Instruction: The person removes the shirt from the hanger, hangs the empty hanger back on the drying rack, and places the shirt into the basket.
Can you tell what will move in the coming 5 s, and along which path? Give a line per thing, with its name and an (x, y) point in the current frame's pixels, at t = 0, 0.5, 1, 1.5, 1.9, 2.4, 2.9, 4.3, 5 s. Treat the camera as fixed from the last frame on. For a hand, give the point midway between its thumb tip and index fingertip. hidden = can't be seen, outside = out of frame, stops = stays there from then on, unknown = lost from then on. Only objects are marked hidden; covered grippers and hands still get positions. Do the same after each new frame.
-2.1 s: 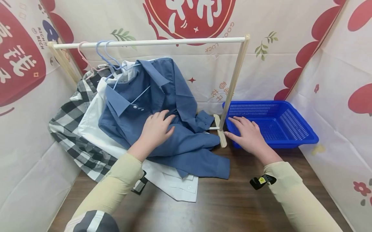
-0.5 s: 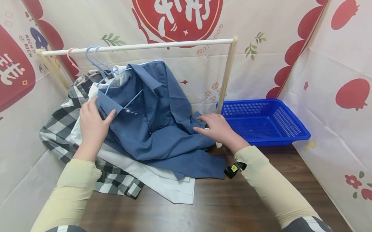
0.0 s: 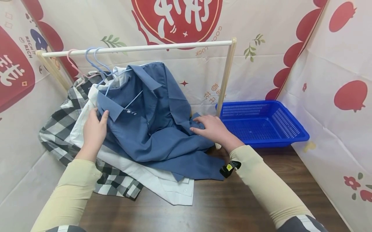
dark blue collared shirt: (159, 122) (159, 123) (159, 122) (160, 122) (162, 123) (163, 126) (167, 131) (174, 146) (176, 151)
light blue wire hanger: (122, 92) (122, 92) (126, 89) (134, 86) (139, 87) (143, 91) (150, 101) (175, 127) (175, 134)
left hand: (107, 109) (107, 117) (111, 113) (113, 111) (116, 112) (116, 116) (122, 120) (140, 135) (145, 135)
right hand: (197, 125) (197, 124) (194, 126) (192, 121) (196, 117) (200, 117) (204, 114) (221, 119) (221, 127)

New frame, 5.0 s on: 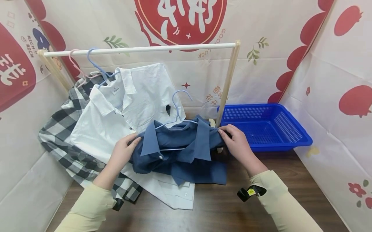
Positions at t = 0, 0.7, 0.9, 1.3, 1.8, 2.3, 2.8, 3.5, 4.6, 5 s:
light blue wire hanger: (177, 136) (178, 137) (181, 138) (185, 137) (189, 138) stops
left hand: (146, 137) (148, 137) (150, 136) (153, 136) (157, 137) (162, 137) (162, 137) (165, 128) (166, 139) (158, 139)
right hand: (224, 130) (222, 131) (219, 131) (214, 129) (208, 125) (202, 125) (201, 126) (196, 128) stops

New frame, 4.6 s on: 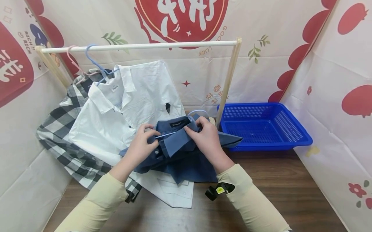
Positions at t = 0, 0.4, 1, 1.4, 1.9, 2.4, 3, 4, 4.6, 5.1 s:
light blue wire hanger: (190, 135) (191, 135) (191, 135) (191, 136) (192, 134) (192, 133) (189, 134) (183, 133) (174, 132) (168, 129)
left hand: (165, 138) (158, 137) (150, 137) (148, 138) (149, 137) (152, 134) (158, 135) (145, 135) (134, 134) (128, 132)
right hand: (196, 127) (198, 126) (199, 127) (200, 128) (203, 125) (204, 124) (199, 123) (194, 121) stops

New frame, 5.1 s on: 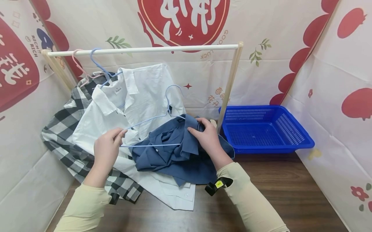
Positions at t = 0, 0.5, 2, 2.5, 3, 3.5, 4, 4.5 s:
light blue wire hanger: (170, 131) (166, 129) (155, 127) (156, 117) (156, 99) (165, 92) (180, 95) (194, 93)
left hand: (131, 134) (128, 134) (121, 138) (124, 133) (130, 121) (140, 114) (154, 114) (166, 108)
right hand: (197, 123) (202, 123) (216, 127) (218, 131) (215, 131) (214, 130) (213, 129) (219, 128)

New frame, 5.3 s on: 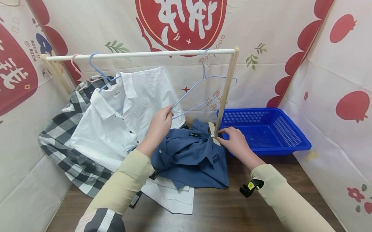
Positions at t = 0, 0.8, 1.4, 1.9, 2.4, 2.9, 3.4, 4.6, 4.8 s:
left hand: (178, 108) (183, 107) (164, 117) (153, 129) (144, 140) (136, 144) (136, 148) (149, 147) (153, 147)
right hand: (224, 135) (215, 138) (200, 141) (177, 149) (157, 163) (146, 162) (154, 162) (189, 152) (197, 153)

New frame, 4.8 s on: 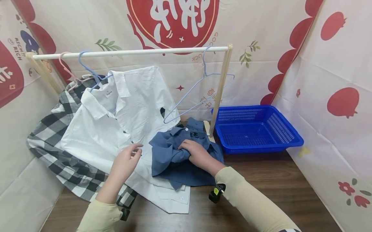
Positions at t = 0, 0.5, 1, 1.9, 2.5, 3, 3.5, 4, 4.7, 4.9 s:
dark blue collared shirt: (185, 154) (186, 154) (186, 155) (186, 154) (187, 153) (187, 150) (188, 150) (195, 150) (211, 147) (216, 146)
left hand: (148, 147) (155, 150) (161, 151) (168, 158) (172, 161) (169, 159) (171, 159) (174, 157) (188, 155) (189, 156)
right hand: (192, 152) (203, 156) (200, 166) (193, 170) (195, 159) (204, 149) (214, 148) (223, 145) (238, 137) (243, 136)

